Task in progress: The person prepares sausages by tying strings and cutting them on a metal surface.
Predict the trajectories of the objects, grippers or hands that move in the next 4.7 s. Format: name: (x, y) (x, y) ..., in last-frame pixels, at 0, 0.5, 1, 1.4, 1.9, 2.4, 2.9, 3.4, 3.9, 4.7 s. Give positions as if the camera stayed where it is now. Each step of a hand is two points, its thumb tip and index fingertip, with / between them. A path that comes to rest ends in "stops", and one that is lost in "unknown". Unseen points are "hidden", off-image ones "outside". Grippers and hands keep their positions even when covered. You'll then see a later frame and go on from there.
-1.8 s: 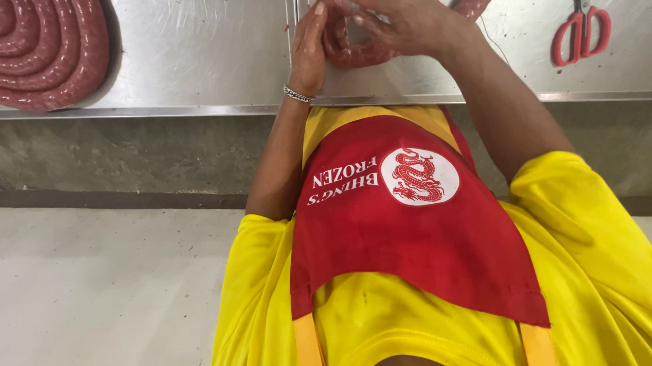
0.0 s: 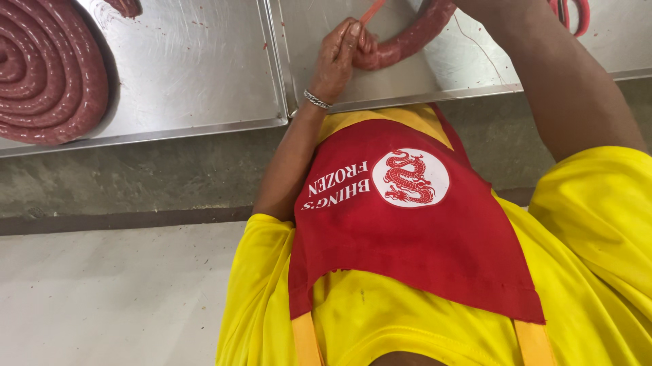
short curved sausage: (420, 34) (428, 41) (423, 39) (417, 41) (413, 40) (438, 12) (438, 12) (438, 12) (438, 12) (410, 23)
red-handled scissors: (568, 10) (568, 10) (568, 10) (568, 10) (568, 10) (568, 10) (568, 10) (568, 10) (568, 10) outside
thin piece of string: (479, 45) (479, 45) (479, 45) (473, 47) (466, 50) (488, 71) (439, 74) (411, 38) (412, 66) hidden
left hand: (359, 24)/(361, 44) (354, 24)/(361, 41) (346, 34)/(352, 50) (334, 33)/(341, 48) (310, 40)/(314, 38) (437, 89)/(445, 75) (411, 84)/(418, 78) (387, 51)/(400, 60) (401, 60)/(406, 60) (337, 86)/(332, 52)

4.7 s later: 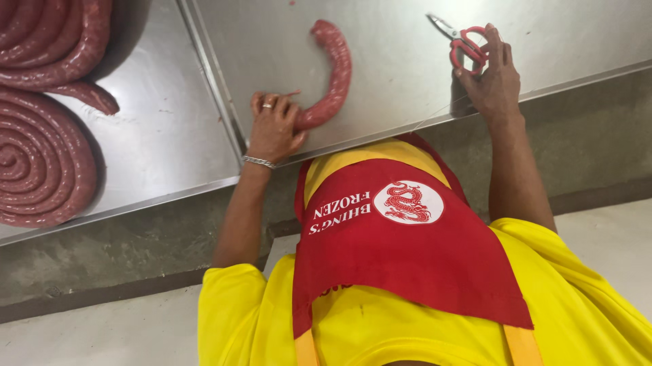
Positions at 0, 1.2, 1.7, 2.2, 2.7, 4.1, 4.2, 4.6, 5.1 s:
short curved sausage: (340, 81) (363, 34) (341, 42) (313, 62) (311, 63) (341, 23) (347, 19) (344, 15) (300, 54)
red-handled scissors: (464, 43) (495, 17) (479, 15) stops
thin piece of string: hidden hidden hidden hidden (361, 82) (370, 89) (372, 89) (384, 91) (451, 135)
left hand: (305, 134)/(295, 108) (309, 74)/(333, 79) (314, 79)/(334, 102) (332, 76)/(338, 93) (323, 79)/(330, 100) (332, 93)/(336, 99) (332, 93)/(337, 100) (328, 92)/(334, 97) (317, 83)/(322, 92)
right hand: (457, 75)/(491, 29) (491, 55)/(536, 11) (408, 74)/(436, 41) unknown

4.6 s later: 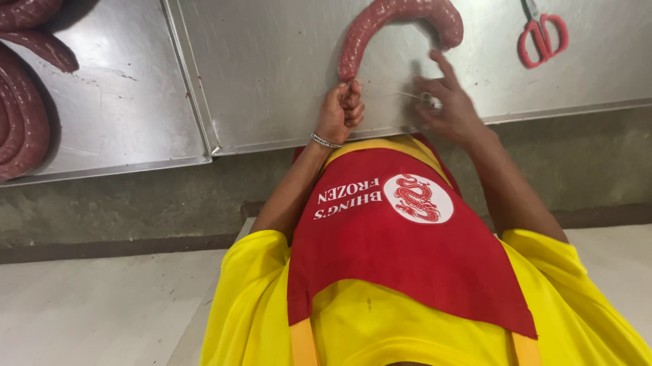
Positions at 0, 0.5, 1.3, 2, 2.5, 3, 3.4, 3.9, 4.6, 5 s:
short curved sausage: (392, 7) (337, 40) (358, 24) (331, 23) outside (316, 47) (320, 55) (329, 54) (328, 60) (326, 23)
red-handled scissors: (538, 27) (538, 27) (538, 27) (538, 27) (538, 27) (497, 48) (446, 64) (373, 84) (370, 86) (412, 24)
thin piece of string: (410, 95) (469, 150) (474, 149) (480, 147) (401, 116) hidden hidden hidden hidden (363, 110)
left hand: (347, 84)/(353, 91) (337, 73)/(342, 83) (346, 82)/(352, 92) (329, 69)/(333, 77) (327, 76)/(318, 71) (334, 86)/(322, 85) (345, 85)/(336, 78) (352, 89)/(344, 85) (349, 92)/(342, 87) (335, 70)/(329, 73)
right hand: (419, 107)/(412, 79) (521, 191)/(516, 189) (380, 21)/(379, 15) (535, 177)/(531, 177) (549, 170)/(546, 180) (494, 55)/(508, 46) (451, 78)/(466, 65) (386, 98)/(399, 76) (386, 102)/(400, 80) (407, 41)/(434, 4)

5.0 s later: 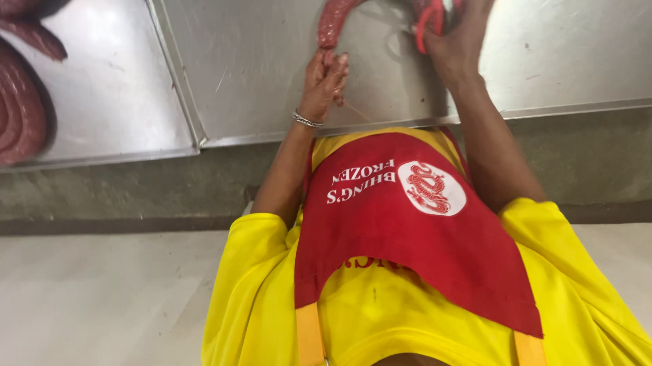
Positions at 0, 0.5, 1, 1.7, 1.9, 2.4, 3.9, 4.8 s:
short curved sausage: (338, 8) outside outside outside outside outside outside hidden
red-handled scissors: (432, 15) outside outside (592, 16) (592, 16) (592, 16) (592, 16) hidden
thin piece of string: (357, 112) (357, 112) (357, 112) (357, 112) (338, 63) hidden (384, 47) hidden
left hand: (344, 59)/(337, 62) outside outside (290, 22)/(307, 12) (288, 27)/(293, 15) unknown

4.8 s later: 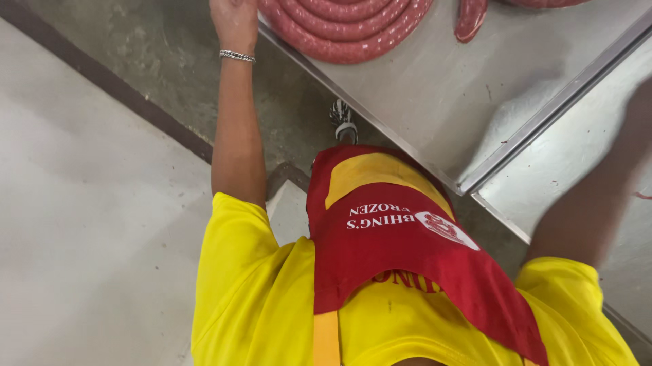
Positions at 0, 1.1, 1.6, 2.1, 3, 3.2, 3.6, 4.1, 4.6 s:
long spiral-coiled sausage: (341, 12) (331, 2) outside outside (487, 58) (514, 73) (538, 77) (513, 71) (562, 108)
right hand: (622, 78)/(636, 60) outside outside outside (496, 110)/(494, 84) (522, 116)/(522, 87) (507, 116)/(509, 85) (530, 107)/(520, 96) (508, 130)/(532, 115)

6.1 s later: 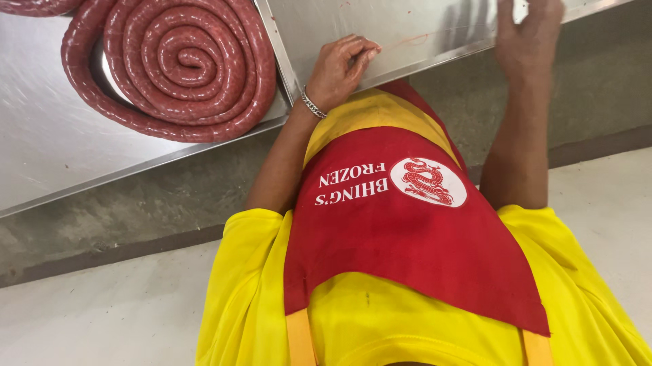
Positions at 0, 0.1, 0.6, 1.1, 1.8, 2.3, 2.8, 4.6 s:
thin piece of string: (410, 41) (409, 38) (380, 54) (366, 46) (353, 56) hidden hidden (362, 70)
long spiral-coiled sausage: (189, 63) (189, 63) (189, 63) (189, 63) (189, 63) (189, 63) (73, 152) (94, 185)
left hand: (372, 53)/(374, 50) (373, 51)/(375, 50) (368, 42)/(374, 50) (349, 21)/(359, 36) (313, 32)/(325, 55) unknown
right hand: (496, 1)/outside (429, 39)/(435, 12) (391, 61)/(388, 58) (387, 46)/(374, 40) (372, 46)/(367, 46) outside outside (339, 34)/(347, 25)

